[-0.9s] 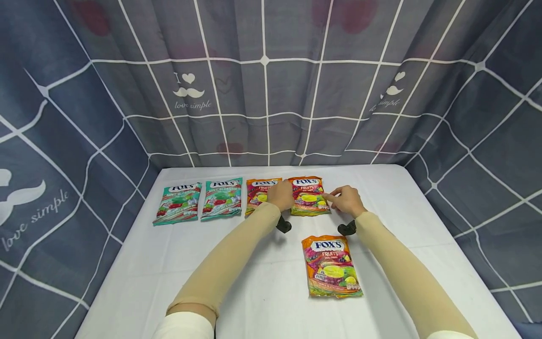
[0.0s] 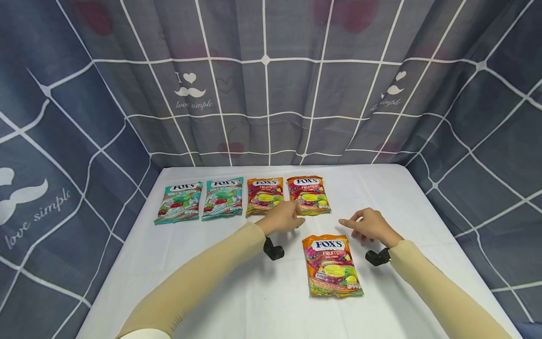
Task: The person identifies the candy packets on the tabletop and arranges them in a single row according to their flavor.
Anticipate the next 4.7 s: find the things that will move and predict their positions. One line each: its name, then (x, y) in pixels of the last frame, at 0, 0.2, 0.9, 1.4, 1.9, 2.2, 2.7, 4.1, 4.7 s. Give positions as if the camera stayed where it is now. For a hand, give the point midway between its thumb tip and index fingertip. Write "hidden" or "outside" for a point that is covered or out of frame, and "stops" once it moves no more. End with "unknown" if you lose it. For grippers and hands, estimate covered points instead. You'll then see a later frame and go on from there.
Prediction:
orange Fox's Fruits candy packet: (332, 266) (332, 266) (332, 266) (331, 266) (332, 266) (333, 264) (344, 237) (353, 195) (352, 195)
left hand: (301, 220) (301, 233) (306, 271) (311, 276) (311, 276) (312, 272) (323, 242) (335, 199) (337, 204)
right hand: (345, 227) (348, 236) (350, 269) (351, 271) (352, 272) (354, 270) (363, 245) (370, 197) (368, 198)

